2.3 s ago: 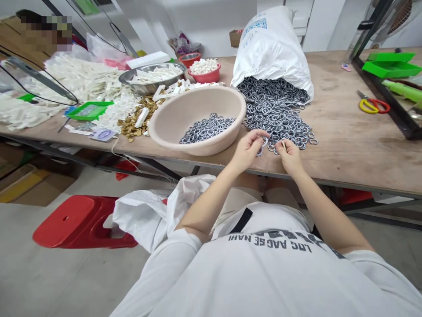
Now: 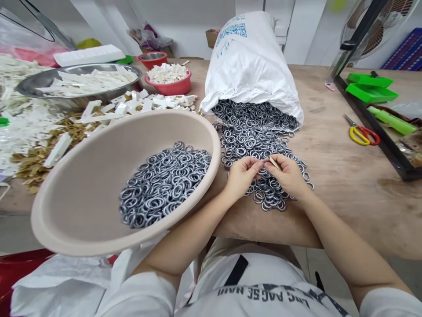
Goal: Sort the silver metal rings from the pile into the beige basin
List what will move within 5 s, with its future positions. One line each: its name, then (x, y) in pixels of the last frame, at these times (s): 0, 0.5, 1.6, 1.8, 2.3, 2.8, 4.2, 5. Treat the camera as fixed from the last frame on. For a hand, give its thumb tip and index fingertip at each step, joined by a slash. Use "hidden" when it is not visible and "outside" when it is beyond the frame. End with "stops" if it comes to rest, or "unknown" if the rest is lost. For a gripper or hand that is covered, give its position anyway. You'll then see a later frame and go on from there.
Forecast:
small trimming knife with pale handle: (274, 163) (275, 160) (260, 171) (260, 172) (269, 168) (279, 163) (262, 170) (271, 171)
bunch of silver rings: (263, 163) (265, 163) (253, 173) (253, 174) (259, 166) (265, 166) (255, 170) (246, 195)
left hand: (264, 161)/(262, 166) (268, 164)/(263, 166) (257, 155)/(254, 170) (257, 156)/(255, 171) (259, 157)/(257, 169) (266, 168)/(264, 167) (259, 157)/(255, 171) (248, 187)/(253, 186)
right hand: (264, 164)/(264, 165) (267, 163)/(266, 160) (256, 176)/(261, 174) (256, 176)/(261, 177) (260, 168)/(268, 169) (264, 167)/(272, 161) (256, 174)/(264, 179) (270, 173)/(272, 173)

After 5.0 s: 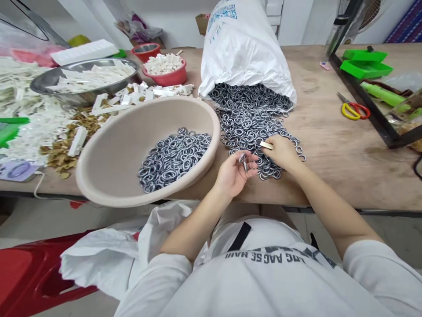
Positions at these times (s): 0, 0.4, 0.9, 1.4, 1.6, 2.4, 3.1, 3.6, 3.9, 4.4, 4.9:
small trimming knife with pale handle: (266, 145) (269, 171) (266, 183) (260, 185) (265, 176) (277, 176) (267, 182) (273, 172) (264, 178) (275, 176) (270, 182)
bunch of silver rings: (243, 161) (261, 179) (254, 186) (252, 185) (254, 184) (265, 180) (257, 190) (257, 193) (238, 184) (263, 191) (261, 193)
left hand: (244, 154)/(249, 154) (261, 174)/(259, 182) (255, 172)/(254, 185) (255, 169)/(252, 181) (258, 175)/(255, 187) (264, 177)/(260, 184) (261, 173)/(258, 186) (264, 181)/(259, 193) (244, 175)/(247, 175) (263, 174)/(264, 185) (261, 178)/(262, 192)
right hand: (264, 147)/(266, 148) (260, 175)/(260, 176) (260, 187)/(264, 188) (255, 187)/(263, 193) (264, 176)/(269, 184) (266, 174)/(268, 177) (263, 186)/(265, 186) (271, 176)/(272, 182) (262, 181)/(265, 178) (267, 174)/(266, 182) (260, 186)/(258, 182)

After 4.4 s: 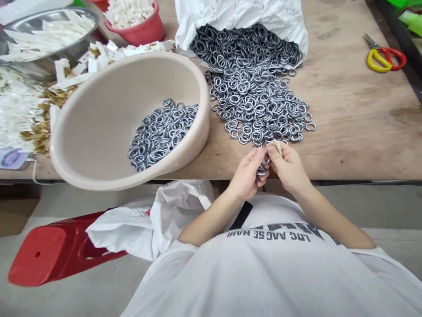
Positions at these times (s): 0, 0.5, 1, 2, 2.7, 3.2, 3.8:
small trimming knife with pale handle: (278, 148) (272, 155) (264, 167) (258, 148) (243, 155) (263, 152) (260, 165)
bunch of silver rings: (264, 166) (262, 169) (255, 169) (229, 162) (212, 164) (247, 168) (248, 178)
left hand: (264, 146)/(266, 159) (261, 150)/(263, 167) (251, 144)/(255, 168) (227, 142)/(233, 149) (218, 146)/(221, 151) (248, 155)/(250, 168) (252, 159)/(249, 171)
right hand: (269, 145)/(268, 156) (260, 161)/(258, 156) (260, 169)/(270, 175) (258, 150)/(259, 144) (244, 155)/(244, 152) (251, 149)/(254, 150) (254, 168)/(272, 176)

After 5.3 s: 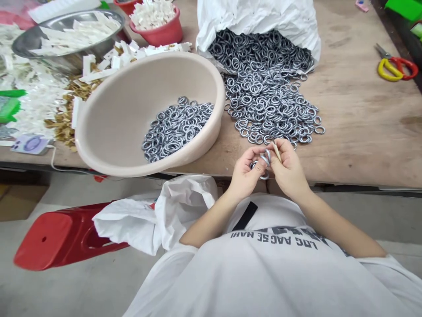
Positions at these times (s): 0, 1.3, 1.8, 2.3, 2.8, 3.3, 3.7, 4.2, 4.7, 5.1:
small trimming knife with pale handle: (276, 151) (267, 168) (245, 150) (220, 128) (258, 129) (279, 134) (281, 140) (276, 158) (273, 167) (261, 149)
bunch of silver rings: (263, 165) (258, 175) (258, 188) hidden hidden hidden hidden hidden hidden hidden
bunch of silver rings: hidden hidden hidden hidden hidden hidden (268, 147) (269, 159) (266, 162) (240, 163)
left hand: (268, 160)/(265, 153) (266, 163)/(259, 169) (264, 170)/(259, 180) unknown
right hand: (267, 152)/(267, 151) (263, 175)/(272, 177) (274, 148)/(277, 156) (213, 135)/(213, 126) (252, 133)/(256, 128) (272, 134)/(270, 134) (269, 143)/(266, 146) (275, 159)/(278, 166) (270, 172)/(283, 180) (256, 154)/(258, 149)

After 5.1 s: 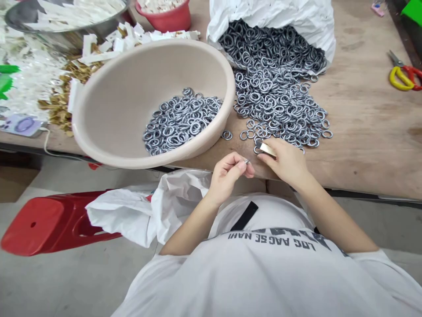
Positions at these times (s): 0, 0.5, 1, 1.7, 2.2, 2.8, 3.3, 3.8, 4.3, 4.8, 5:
small trimming knife with pale handle: (267, 149) (263, 144) (284, 153) (297, 155) (279, 166) (263, 149) (293, 154) (290, 161) (280, 169) (263, 147) (258, 140)
bunch of silver rings: (247, 162) (243, 148) (257, 150) (272, 162) (269, 162) (232, 153) (271, 164) (271, 165) (266, 161) (263, 174) (233, 155)
left hand: (249, 166)/(249, 173) (251, 150)/(248, 156) (265, 152)/(264, 152) (278, 173)/(276, 172) (274, 174)/(272, 173) (241, 155)/(244, 160) (277, 175)/(275, 167) (280, 175)/(277, 175) (274, 171)/(270, 171) (266, 181)/(267, 180) (241, 162)/(242, 166)
right hand: (262, 153)/(263, 149) (260, 148)/(261, 141) (279, 152)/(272, 154) (284, 156)/(283, 160) (279, 168)/(283, 178) (262, 153)/(261, 149) (280, 155)/(277, 158) (279, 163)/(279, 161) (280, 175)/(281, 179) (280, 150)/(281, 158) (256, 147)/(260, 140)

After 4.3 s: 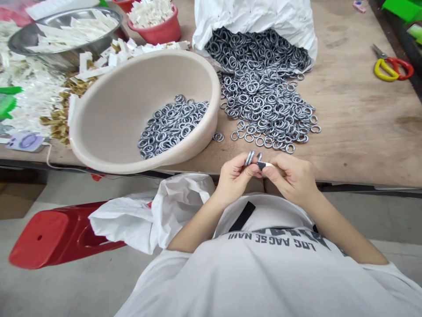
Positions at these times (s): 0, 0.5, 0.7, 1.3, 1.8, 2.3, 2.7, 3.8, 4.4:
small trimming knife with pale handle: (266, 166) (251, 145) (247, 140) (272, 148) (277, 157) (270, 163) (267, 163) (268, 143) (258, 149)
bunch of silver rings: (253, 158) (249, 171) (220, 155) (246, 153) (257, 157) (250, 158) (249, 160) (247, 150) (238, 150)
left hand: (259, 167)/(258, 168) (251, 177)/(254, 176) (227, 160)/(229, 164) (257, 162)/(255, 156) (266, 165)/(267, 166) (258, 168)/(258, 166) (256, 170)/(256, 171) (250, 155)/(250, 154) (246, 154)/(246, 155)
right hand: (265, 170)/(268, 175) (266, 147)/(269, 155) (246, 147)/(249, 139) (259, 152)/(261, 158) (265, 161)/(269, 161) (265, 166)/(268, 169) (264, 165)/(267, 171) (263, 145)/(259, 143) (251, 155)/(254, 153)

